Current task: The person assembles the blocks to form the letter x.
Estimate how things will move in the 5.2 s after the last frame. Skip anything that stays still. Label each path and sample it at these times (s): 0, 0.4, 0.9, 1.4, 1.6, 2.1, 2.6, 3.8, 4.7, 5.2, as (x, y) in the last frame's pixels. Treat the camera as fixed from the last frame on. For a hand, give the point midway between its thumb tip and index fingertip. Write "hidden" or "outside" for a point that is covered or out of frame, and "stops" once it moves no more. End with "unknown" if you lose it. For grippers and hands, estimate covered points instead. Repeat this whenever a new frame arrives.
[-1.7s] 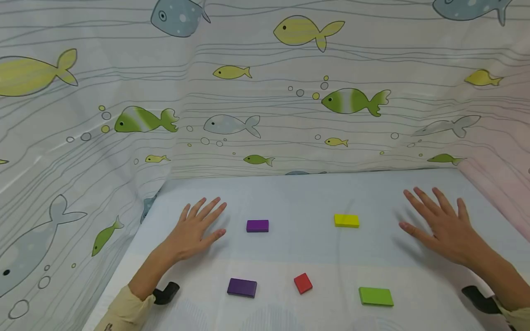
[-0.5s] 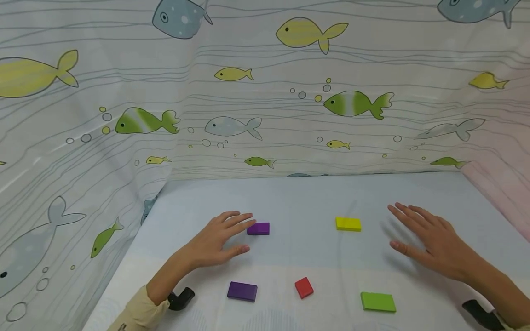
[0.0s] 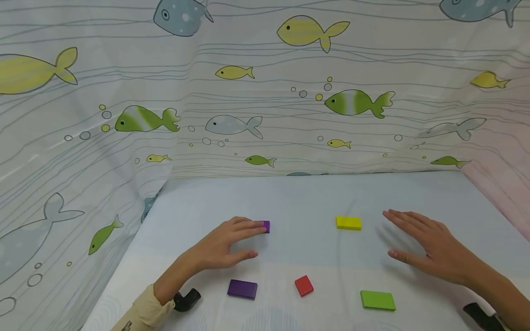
left hand: (256, 244) (259, 251) (263, 254) (270, 260) (273, 264) (278, 270) (283, 277) (290, 289) (293, 297) (293, 298)
right hand: (384, 235) (381, 244) (378, 250) (375, 260) (374, 262) (372, 270) (368, 278) (365, 294) (370, 301) (372, 305)

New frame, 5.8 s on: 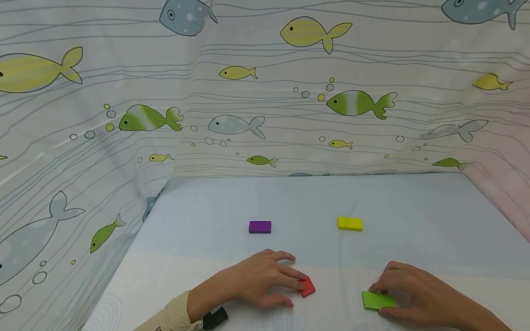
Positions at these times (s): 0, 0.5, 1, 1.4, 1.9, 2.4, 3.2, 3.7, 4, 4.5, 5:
red square block: (306, 287) (306, 285) (304, 277) (302, 267) (303, 262) stops
green rectangular block: (380, 301) (379, 300) (377, 297) (377, 296) (379, 296) (377, 297) (364, 282) (354, 275) (349, 274) (339, 272) (328, 271)
left hand: (295, 298) (295, 297) (293, 289) (292, 281) (292, 275) stops
right hand: (372, 307) (370, 305) (369, 303) (368, 301) (370, 301) (368, 301) (356, 286) (346, 281) (342, 278) (332, 277) (321, 275)

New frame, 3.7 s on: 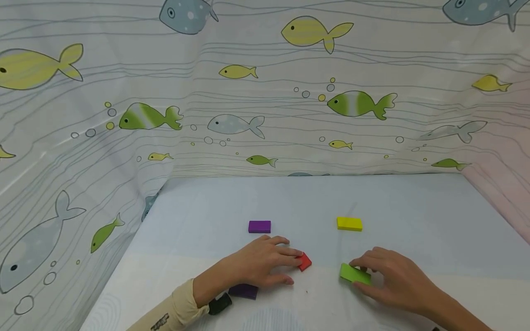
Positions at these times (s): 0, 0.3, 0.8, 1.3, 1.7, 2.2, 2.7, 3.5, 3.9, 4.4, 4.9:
green rectangular block: (356, 275) (351, 273) (341, 272) (331, 272) (325, 271) (320, 273) (318, 275) stops
right hand: (348, 280) (344, 278) (334, 277) (323, 275) (317, 275) (313, 276) (313, 280) (309, 283) (309, 279) (307, 280) (304, 286)

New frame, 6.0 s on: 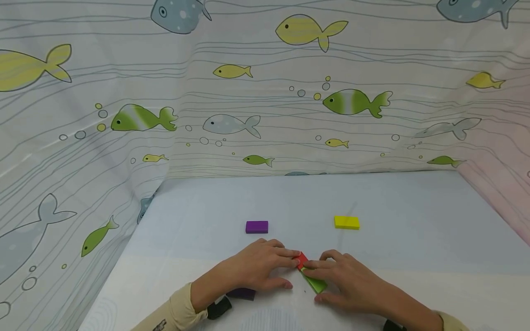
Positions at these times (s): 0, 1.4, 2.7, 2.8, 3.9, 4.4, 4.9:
dark purple rectangular block: (241, 292) (241, 292) (241, 292) (243, 288) (244, 285) (255, 277) (269, 270)
left hand: (292, 277) (278, 282) (247, 297) (246, 297) (247, 290) (259, 281) (272, 276)

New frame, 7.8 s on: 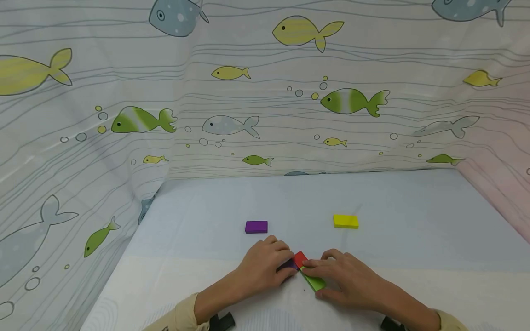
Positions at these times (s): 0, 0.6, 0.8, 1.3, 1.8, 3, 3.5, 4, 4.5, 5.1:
left hand: (291, 267) (293, 275) (292, 275) (292, 276) stops
right hand: (304, 285) (305, 286) (304, 285) (303, 285) (301, 285) (316, 258) (326, 245) (333, 236) (337, 230) (340, 226)

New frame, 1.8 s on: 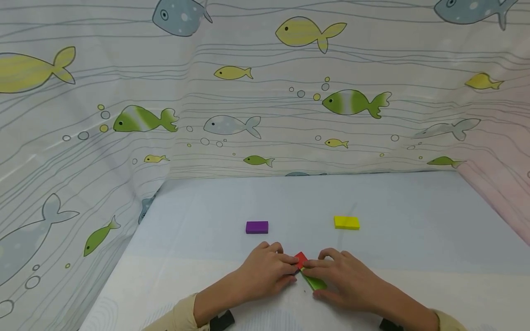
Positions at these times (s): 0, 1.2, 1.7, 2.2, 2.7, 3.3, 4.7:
right hand: (302, 286) (317, 258) (327, 245) (334, 237) (338, 231) (341, 226) (344, 225)

